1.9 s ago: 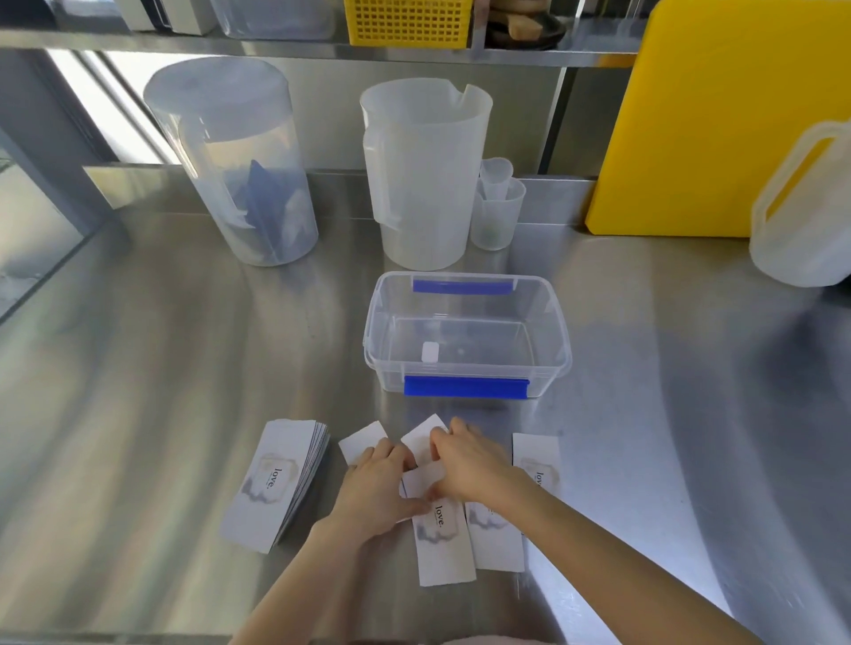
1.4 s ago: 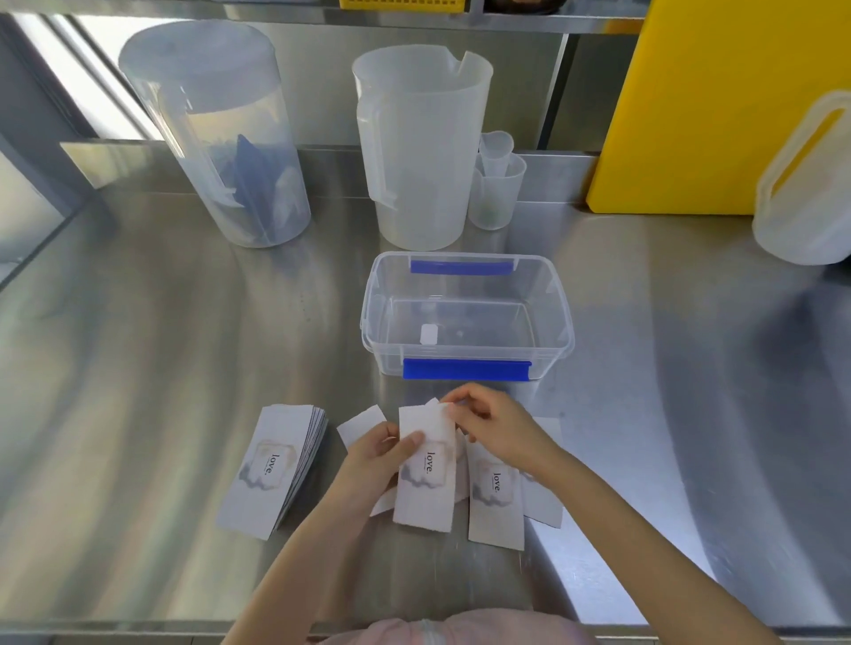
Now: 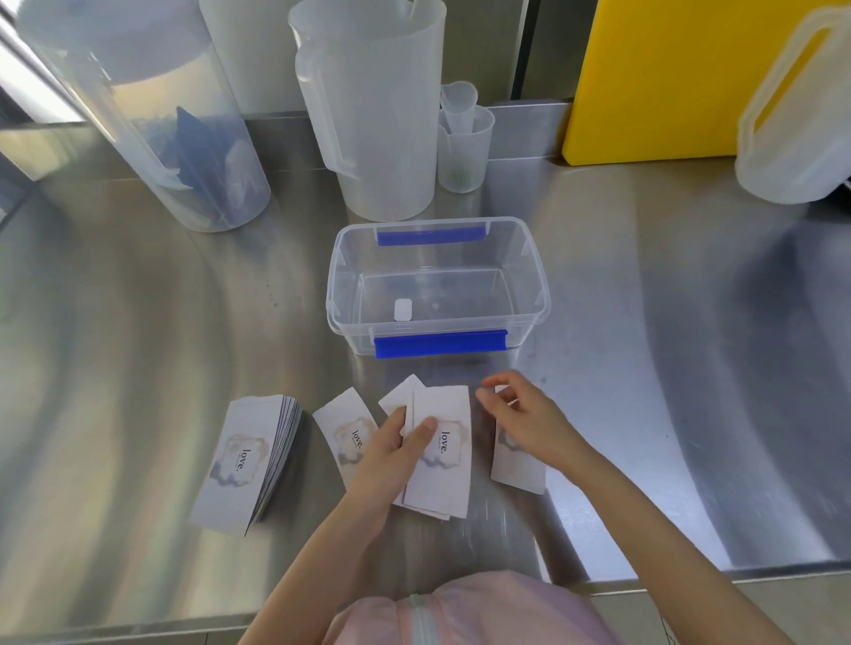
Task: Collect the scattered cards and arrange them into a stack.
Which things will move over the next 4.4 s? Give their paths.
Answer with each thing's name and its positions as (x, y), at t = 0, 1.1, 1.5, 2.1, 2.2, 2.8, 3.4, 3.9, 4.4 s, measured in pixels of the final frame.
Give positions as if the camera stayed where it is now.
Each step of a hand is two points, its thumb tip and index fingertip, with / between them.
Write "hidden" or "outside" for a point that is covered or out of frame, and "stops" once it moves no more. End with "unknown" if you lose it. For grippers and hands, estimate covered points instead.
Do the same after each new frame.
white love card: (428, 455) (396, 456) (379, 467) (356, 469) (355, 470) (334, 470) (268, 468) (316, 452) (379, 426)
white love card: (440, 450) (400, 445) hidden hidden hidden hidden hidden hidden hidden
white love card: (519, 443) (442, 437) (402, 458) (370, 459) (370, 460) hidden hidden hidden hidden
white love card: (406, 400) (421, 415) (426, 421) (421, 418) (423, 411) (346, 453) (285, 450) (327, 437) hidden
white love card: (352, 436) (352, 436) (352, 436) (352, 436) (352, 436) (352, 436) (334, 431) (337, 429) (381, 428)
left hand: (431, 415)/(438, 416) (392, 422)/(403, 409) (374, 435)/(376, 414) (345, 444)/(354, 428) (345, 445)/(355, 430) (327, 440)/(330, 422) (260, 443)/(265, 433) (309, 419)/(320, 403) (366, 404)/(363, 385)
right hand: (473, 390)/(482, 376) (427, 419)/(446, 359) (429, 407)/(436, 401) (417, 416)/(434, 402) (412, 409)/(429, 398) (380, 408)/(383, 411) (346, 430)/(362, 408) (353, 406)/(357, 398) (386, 431)/(389, 405)

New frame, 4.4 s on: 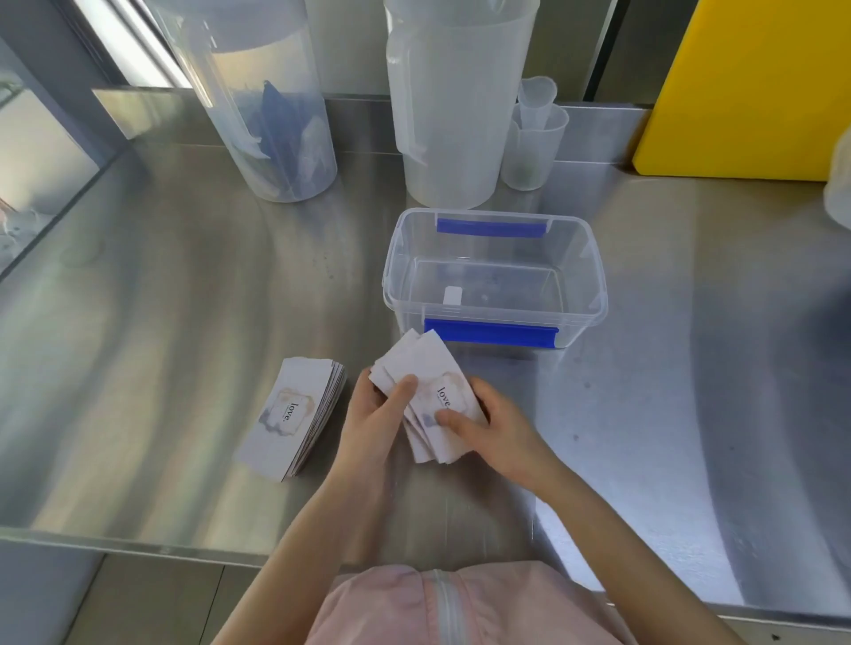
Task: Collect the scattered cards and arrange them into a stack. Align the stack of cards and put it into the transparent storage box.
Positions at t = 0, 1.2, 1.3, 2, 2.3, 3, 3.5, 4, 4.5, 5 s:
stack of white love cards: (290, 415) (290, 415) (290, 415) (290, 415) (290, 415) (288, 419) (296, 421) (355, 403) (438, 386) (453, 404)
white love card: (425, 399) (467, 401) (469, 399) (431, 385) (358, 382) hidden hidden hidden hidden hidden
left hand: (414, 378)/(413, 360) (443, 412)/(426, 389) (439, 410)/(431, 391) (407, 359)/(400, 343) (343, 344)/(334, 337) (292, 370)/(287, 369) (309, 386)/(320, 408) (342, 378)/(344, 366) (427, 431)/(412, 353) (451, 447)/(418, 357)
right hand: (430, 407)/(435, 383) (501, 409)/(505, 371) (503, 407)/(506, 375) (454, 383)/(454, 369) (371, 387)/(381, 388) (299, 407)/(328, 413) (316, 423)/(319, 407) (349, 412)/(372, 374) (443, 426)/(437, 328) (448, 429)/(467, 328)

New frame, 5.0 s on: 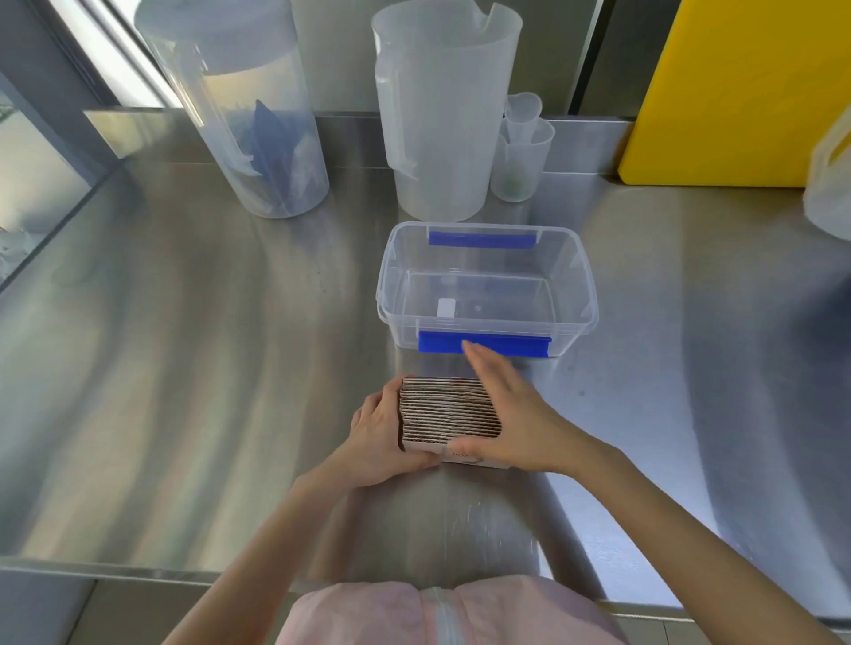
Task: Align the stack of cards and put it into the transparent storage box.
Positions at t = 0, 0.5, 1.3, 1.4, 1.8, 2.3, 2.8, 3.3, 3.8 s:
stack of white love cards: (449, 418) (463, 420) (462, 419) (465, 421) (469, 395) (460, 348) (460, 235) (415, 273) (414, 276)
left hand: (448, 461)/(413, 371) (451, 460)/(419, 372) (450, 462)/(424, 383) (454, 462)/(428, 383) (451, 414)/(425, 353) (448, 352)/(438, 291) (374, 249)/(383, 238) (382, 257)/(387, 256) (382, 256)/(386, 255)
right hand: (445, 442)/(461, 341) (464, 461)/(508, 374) (470, 456)/(493, 385) (477, 457)/(499, 386) (481, 430)/(502, 358) (449, 361)/(447, 288) (454, 234)/(462, 241) (408, 273)/(419, 288) (413, 269)/(415, 285)

